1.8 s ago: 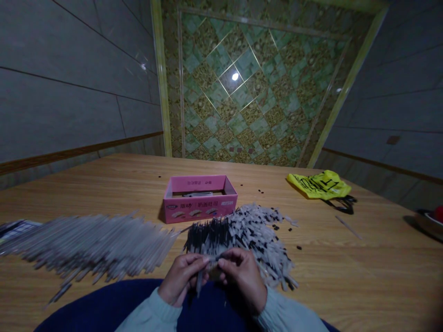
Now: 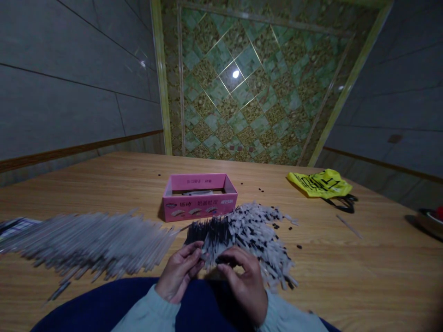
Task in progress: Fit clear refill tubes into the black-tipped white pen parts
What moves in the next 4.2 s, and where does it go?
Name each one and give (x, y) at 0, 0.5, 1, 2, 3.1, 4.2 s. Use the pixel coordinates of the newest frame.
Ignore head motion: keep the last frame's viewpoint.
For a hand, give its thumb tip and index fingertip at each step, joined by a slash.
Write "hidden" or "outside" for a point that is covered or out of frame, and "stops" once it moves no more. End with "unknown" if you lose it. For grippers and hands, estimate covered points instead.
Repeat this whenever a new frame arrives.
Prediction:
thin black-ink refill: (220, 264) (215, 264) (211, 263) hidden hidden hidden
right hand: (221, 265)/(218, 264) (220, 267)/(215, 266) (219, 267)/(217, 269) (219, 257)/(219, 280) (217, 262)/(221, 275) (217, 264)/(221, 262)

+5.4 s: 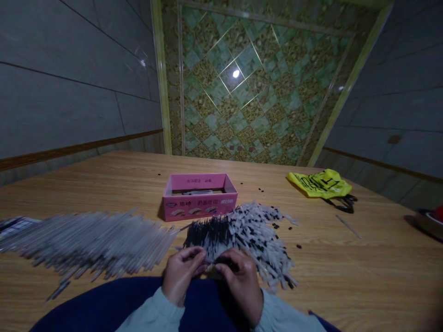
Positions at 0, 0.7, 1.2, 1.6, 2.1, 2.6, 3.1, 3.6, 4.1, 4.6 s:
left hand: (207, 251)/(204, 250) (212, 254)/(207, 253) (208, 252)/(204, 252) (208, 251)/(204, 250) (208, 252)/(204, 250) (207, 251)/(202, 250) (208, 252)/(176, 225) (207, 250)/(192, 230) (208, 252)/(197, 243) (208, 253)/(199, 243)
right hand: (220, 264)/(217, 267) (221, 253)/(219, 276) (216, 264)/(218, 273) (215, 262)/(218, 271) (215, 262)/(218, 271) (215, 263)/(219, 272) (218, 260)/(213, 281) (217, 258)/(214, 278) (216, 262)/(217, 272) (221, 254)/(222, 269)

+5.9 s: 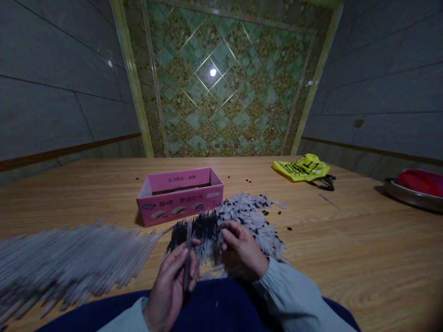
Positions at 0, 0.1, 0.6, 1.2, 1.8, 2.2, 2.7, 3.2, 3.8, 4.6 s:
translucent pen barrel: (188, 256) (190, 268) (184, 264) (187, 264) (192, 256) (200, 257) (200, 264) (200, 264) (201, 265) (198, 239)
black-tipped white pen cap: (221, 232) (216, 240) (227, 247) (231, 237) (226, 235) (220, 242) (217, 254) (218, 256) (219, 259) (220, 235)
left hand: (192, 252)/(199, 244) (190, 257)/(199, 253) (187, 257)/(194, 253) (189, 254)/(196, 252) (200, 260)/(203, 254) (201, 265)/(204, 254) (203, 263)/(204, 280) (200, 267)/(210, 266) (193, 271)/(202, 261) (186, 248)/(187, 230)
right hand: (222, 230)/(220, 232) (216, 238)/(216, 243) (223, 252)/(228, 255) (238, 253)/(235, 253) (227, 232)/(226, 230) (224, 240)/(226, 238) (219, 252)/(215, 250) (215, 255)/(220, 255) (217, 258)/(223, 256) (220, 235)/(222, 233)

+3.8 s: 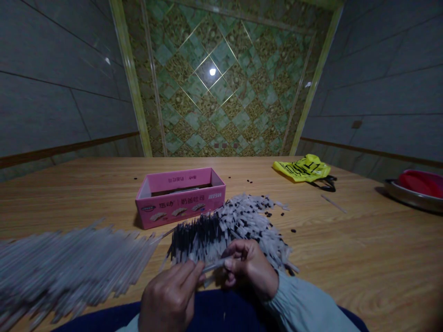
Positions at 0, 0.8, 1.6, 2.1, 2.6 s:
translucent pen barrel: (204, 269) (200, 242) (179, 188) hidden hidden
black-tipped white pen cap: (224, 263) (224, 237) (194, 186) hidden hidden
left hand: (196, 276)/(205, 265) (189, 251)/(189, 232) (144, 252)/(149, 247) (144, 253)/(148, 246) (143, 259)/(148, 258)
right hand: (222, 262)/(227, 260) (224, 237)/(226, 235) (197, 185)/(194, 179) (216, 258)/(219, 255) (221, 251)/(221, 255)

